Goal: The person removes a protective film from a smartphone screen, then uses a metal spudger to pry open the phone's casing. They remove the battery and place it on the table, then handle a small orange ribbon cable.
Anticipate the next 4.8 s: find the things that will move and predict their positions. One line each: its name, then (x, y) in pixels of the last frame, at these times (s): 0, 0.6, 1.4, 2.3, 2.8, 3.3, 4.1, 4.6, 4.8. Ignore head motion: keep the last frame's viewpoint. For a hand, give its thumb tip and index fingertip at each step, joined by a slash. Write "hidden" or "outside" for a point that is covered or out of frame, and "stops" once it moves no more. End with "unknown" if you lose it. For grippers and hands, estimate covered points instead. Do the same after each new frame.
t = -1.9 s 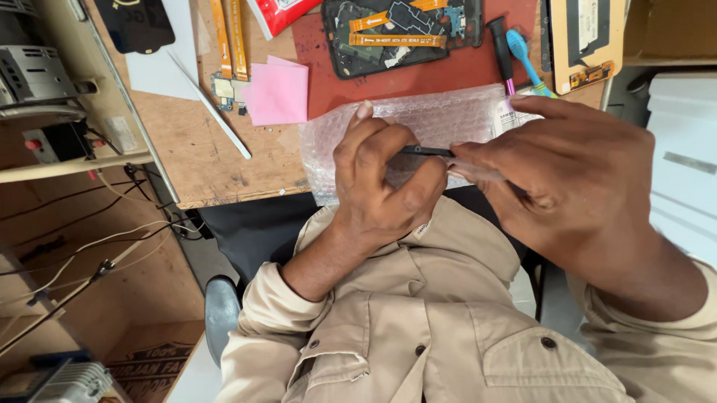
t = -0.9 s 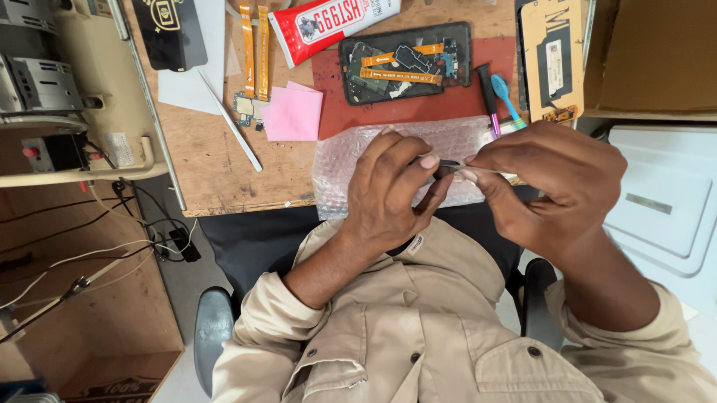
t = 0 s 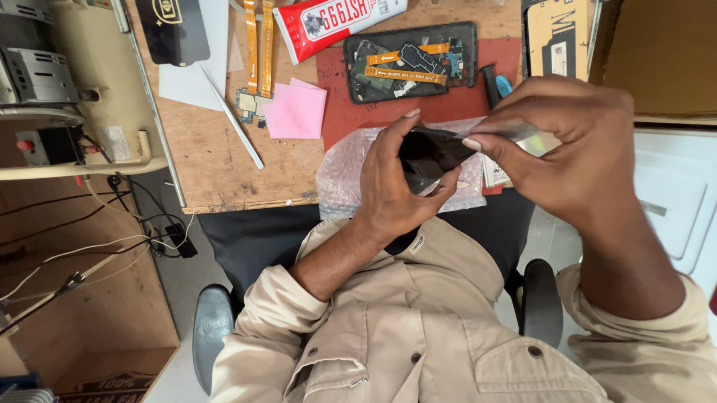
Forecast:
black smartphone: (431, 154) (435, 156) (435, 158) (445, 177) (437, 179) (439, 160) (412, 126) (406, 121) (409, 118)
clear plastic film: (487, 130) (493, 135) (484, 158) (471, 162) (468, 156) (487, 136) (455, 58) (433, 45) (437, 39)
left hand: (453, 168)/(409, 115) (453, 168)/(414, 118) (451, 165)/(418, 130) (468, 191)/(436, 163) (469, 187)/(442, 157) (459, 167)/(418, 120) (385, 83)/(379, 85) (361, 71)/(356, 94) (367, 71)/(360, 89)
right hand: (473, 140)/(484, 122) (469, 129)/(486, 120) (499, 156)/(490, 146) (484, 183)/(479, 163) (470, 177)/(466, 159) (495, 139)/(533, 43) (416, 128)/(424, 98) (416, 107)/(420, 94) (419, 103)/(423, 90)

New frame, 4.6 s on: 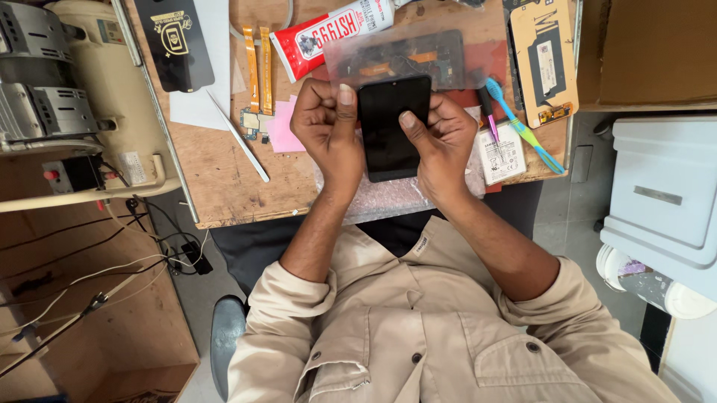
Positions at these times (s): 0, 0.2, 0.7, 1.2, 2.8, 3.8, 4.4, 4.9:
black smartphone: (393, 128) (396, 124) (417, 90) outside hidden hidden hidden hidden
clear plastic film: (412, 56) (415, 51) outside hidden hidden hidden hidden hidden
bubble wrap pouch: (394, 193) (394, 193) (394, 193) (394, 193) (394, 193) (394, 193) (394, 193) (412, 158)
left hand: (347, 84)/(344, 105) (352, 84)/(348, 100) (347, 27)/(341, 52) (381, 92)/(380, 68) (397, 125)/(394, 113) (396, 128)/(395, 118) (396, 128)/(392, 120) (402, 126)/(399, 114)
right hand: (402, 114)/(405, 102) (404, 110)/(407, 98) (472, 124)/(411, 94) unknown

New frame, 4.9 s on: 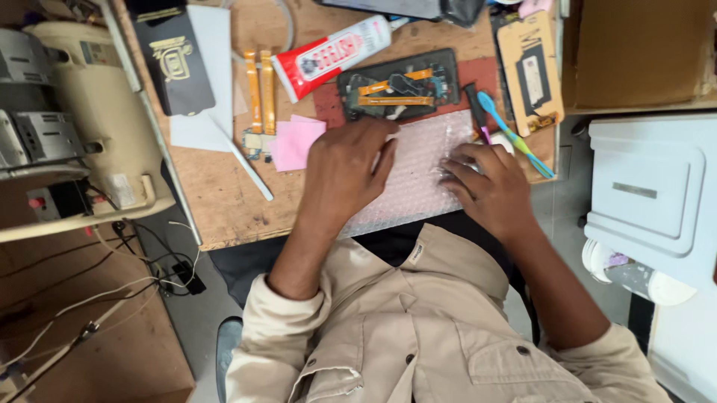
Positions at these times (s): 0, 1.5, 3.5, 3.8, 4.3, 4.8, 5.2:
blue and green toothbrush: (514, 137) (514, 137) (543, 148) (529, 133) (513, 105) stops
black and magenta screwdriver: (477, 112) (477, 112) (477, 112) (477, 112) (489, 106) (501, 79) (501, 79)
white phone battery: (500, 146) (500, 146) (500, 146) (500, 146) (500, 146) (501, 163) (512, 174)
left hand: (394, 143)/(391, 132) (397, 234)/(402, 162) outside (287, 90)/(277, 44) (381, 201)/(389, 153) (384, 213)/(387, 164) (380, 218)/(383, 168)
right hand: (445, 185)/(446, 166) (514, 115)/(564, 77) (532, 136)/(562, 119) (528, 124)/(536, 103) (493, 131)/(502, 124) (491, 200)/(507, 126) (506, 177)/(528, 144)

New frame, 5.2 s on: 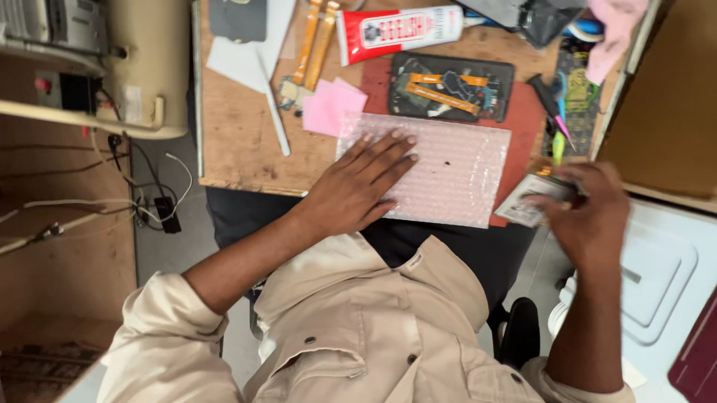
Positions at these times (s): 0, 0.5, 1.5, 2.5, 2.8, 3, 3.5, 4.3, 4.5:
white phone battery: (534, 199) (409, 214) hidden (235, 141) stops
circuit board with orange ribbon cables: (310, 58) (310, 58) (301, 70) (206, 11) (228, 14) (218, 8) (230, 6) stops
left hand: (394, 207)/(413, 156) (407, 224)/(406, 191) (286, 113)/(268, 79) outside outside/(186, 10) (216, 14)/outside (356, 53)/(359, 6) (380, 83)/(389, 62) (371, 149)/(383, 113)
right hand: (526, 203)/(557, 175) (453, 196)/(464, 185) (462, 182)/(442, 175) (451, 176)/(445, 164) (451, 176)/(445, 161) (452, 175)/(445, 162) (460, 174)/(447, 161) (468, 176)/(456, 161) (468, 175)/(459, 160)

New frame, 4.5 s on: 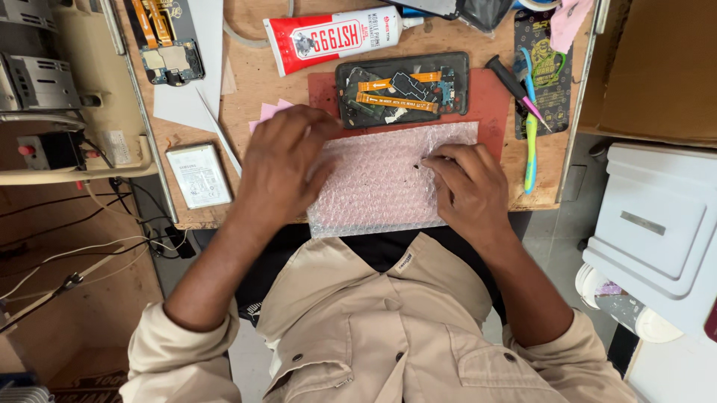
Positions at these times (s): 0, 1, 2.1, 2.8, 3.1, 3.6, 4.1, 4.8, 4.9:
phone back cover in plastic sleeve: (484, 12) (484, 12) (484, 12) (484, 7) outside (465, 132) (395, 164) (504, 88) (580, 38)
left hand: (332, 164)/(336, 128) (363, 208)/(362, 143) (364, 204)/(362, 144) (366, 206)/(363, 144) (365, 207)/(364, 146) (349, 197)/(338, 137) (333, 171)/(339, 151) (312, 167)/(314, 134) (313, 166)/(317, 136)
right hand: (440, 174)/(427, 161) (427, 168)/(419, 157) (420, 165)/(421, 155) (491, 55)/(500, 18) (572, 23)/(572, 15) (538, 146)/(545, 136) (466, 164)/(463, 147) (572, 143)/(585, 142) (631, 90)/(646, 88)

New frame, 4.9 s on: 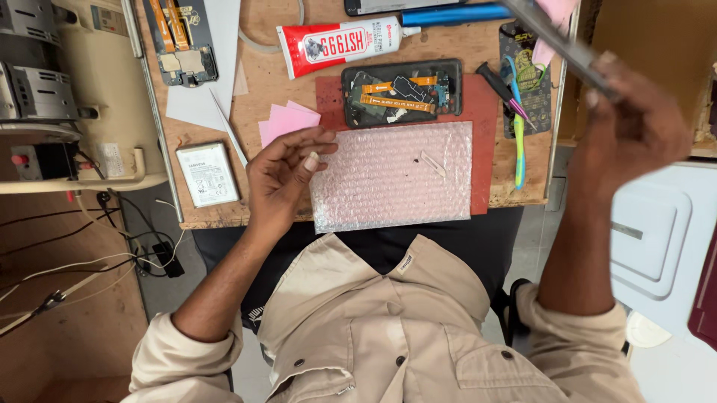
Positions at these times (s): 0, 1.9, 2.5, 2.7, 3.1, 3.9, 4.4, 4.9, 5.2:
phone back cover in plastic sleeve: (555, 39) (567, 11) stops
grey phone display frame: (390, 6) outside outside outside outside stops
left hand: (316, 158)/(319, 132) (328, 169)/(340, 152) stops
right hand: (601, 84)/(613, 82) outside outside outside outside (409, 180)/(399, 161) (400, 187)/(389, 170) (402, 189)/(391, 179) (401, 190)/(391, 180)

